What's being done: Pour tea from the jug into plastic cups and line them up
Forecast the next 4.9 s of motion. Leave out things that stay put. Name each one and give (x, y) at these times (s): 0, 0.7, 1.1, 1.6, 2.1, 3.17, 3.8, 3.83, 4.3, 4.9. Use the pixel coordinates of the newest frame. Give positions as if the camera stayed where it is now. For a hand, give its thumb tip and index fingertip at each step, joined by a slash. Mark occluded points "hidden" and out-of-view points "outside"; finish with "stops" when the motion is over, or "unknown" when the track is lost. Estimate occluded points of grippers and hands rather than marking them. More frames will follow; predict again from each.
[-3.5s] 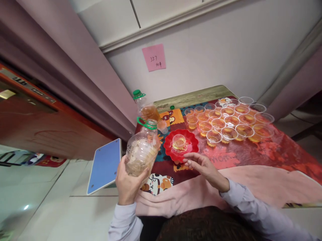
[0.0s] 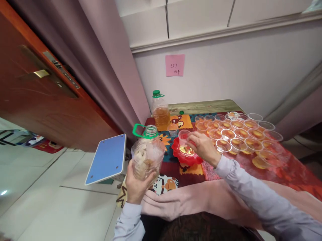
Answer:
clear uncapped jug with green handle: (147, 155) (161, 149) (162, 150) (163, 150) (162, 151) (162, 151) (147, 144) (146, 146) (144, 153) (143, 151)
clear plastic cup: (185, 139) (188, 147) (188, 147) (188, 147) (188, 147) (188, 147) (188, 147) (188, 147) (188, 147) (186, 146)
left hand: (154, 171)/(135, 158) (154, 164)/(148, 144) (152, 160)/(152, 142) (150, 160)/(153, 141) (149, 161)/(153, 142) (150, 161)/(153, 142) (157, 158)/(138, 151) (157, 159)/(137, 153) (157, 162)/(136, 159) (159, 162)/(137, 158)
right hand: (186, 141)/(187, 142) (206, 159)/(205, 153) (212, 161)/(208, 160) (213, 160)/(209, 159) (213, 159)/(209, 160) (214, 159)/(209, 160) (213, 160)/(209, 161) (213, 160)/(209, 162) (188, 149)/(191, 137) (186, 154)/(188, 140)

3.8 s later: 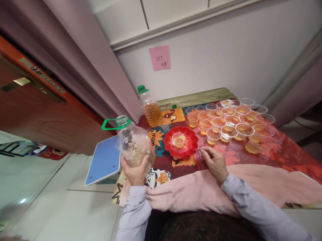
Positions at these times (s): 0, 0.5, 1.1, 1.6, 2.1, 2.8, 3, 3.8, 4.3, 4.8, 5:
clear uncapped jug with green handle: (134, 144) (133, 151) (132, 149) (132, 149) (133, 150) (135, 151) (135, 151) (150, 150) (146, 153) (145, 151) (143, 150)
clear plastic cup: (179, 141) (179, 141) (177, 140) (235, 148) stops
clear plastic cup: (166, 125) (166, 125) (166, 125) (166, 125) (166, 125) (164, 123) (176, 131) (179, 141) stops
left hand: (146, 155)/(126, 151) (147, 159)/(125, 157) (149, 158)/(127, 156) (149, 158)/(125, 155) (149, 159)/(126, 157) (147, 161)/(126, 159) (148, 161)/(127, 158) (147, 164)/(133, 149) (141, 163)/(138, 146) (137, 160)/(140, 143) (135, 160)/(139, 142)
right hand: (202, 151)/(199, 153) (177, 143)/(180, 130) (175, 148)/(177, 133) (230, 149)/(240, 136) (229, 145)/(239, 135) (164, 128)/(167, 126) (172, 136)/(178, 134) (183, 143)/(189, 130) (183, 143)/(188, 132) stops

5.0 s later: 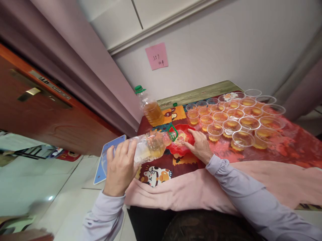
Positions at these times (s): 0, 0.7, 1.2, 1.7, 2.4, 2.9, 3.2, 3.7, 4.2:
clear uncapped jug with green handle: (141, 149) (135, 148) (134, 145) (135, 144) (146, 145) (139, 147) (136, 142) (136, 137) (133, 134)
left hand: (133, 159)/(136, 141) (130, 156)/(134, 138) (129, 152)/(137, 133) (131, 151)/(136, 133) (141, 158)/(132, 141) (135, 155)/(139, 135) (132, 149)/(141, 131) (133, 141)/(143, 126) (132, 140)/(142, 122)
right hand: (183, 141)/(187, 130) (183, 141)/(187, 130) (183, 141)/(187, 130) (183, 141)/(187, 130) (186, 137)/(188, 129) (184, 146)/(187, 152) stops

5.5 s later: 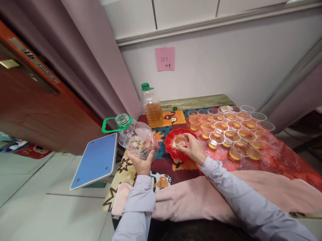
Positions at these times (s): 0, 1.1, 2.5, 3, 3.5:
clear uncapped jug with green handle: hidden hidden (138, 138) (140, 137) (141, 128)
clear plastic cup: (181, 143) (231, 126) (198, 133) (186, 139) (185, 139)
right hand: (177, 146)/(182, 136) (224, 128)/(232, 120) (194, 136)/(199, 126) (183, 144)/(190, 129) (221, 201)/(217, 182)

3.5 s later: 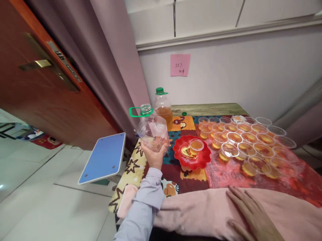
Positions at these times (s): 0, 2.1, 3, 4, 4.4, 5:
clear uncapped jug with green handle: (152, 131) hidden (156, 135) (159, 132) stops
right hand: (232, 219)/(230, 197) (228, 228)/(228, 195) (224, 228)/(233, 194) (231, 162)/(227, 165) (260, 109)/(227, 138) (253, 119)/(227, 144)

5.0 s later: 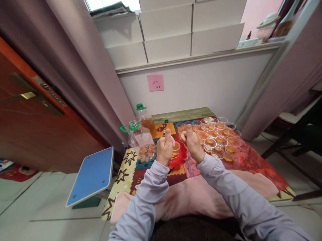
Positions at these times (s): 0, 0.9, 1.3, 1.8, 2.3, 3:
clear uncapped jug with green handle: (141, 143) (141, 143) (141, 143) (141, 142) (139, 139) (169, 141)
clear plastic cup: (175, 148) (175, 148) (175, 149) (187, 153) (196, 155) (199, 155)
left hand: (167, 129)/(173, 149) (160, 185)/(159, 192) (162, 187)/(161, 193) (150, 155)/(125, 149) (148, 145)/(127, 142) (174, 151)/(159, 139)
right hand: (191, 124)/(185, 142) (174, 153)/(179, 141) (173, 151)/(176, 142) (182, 154)/(186, 144) (191, 157)/(196, 147) (195, 158)/(200, 145)

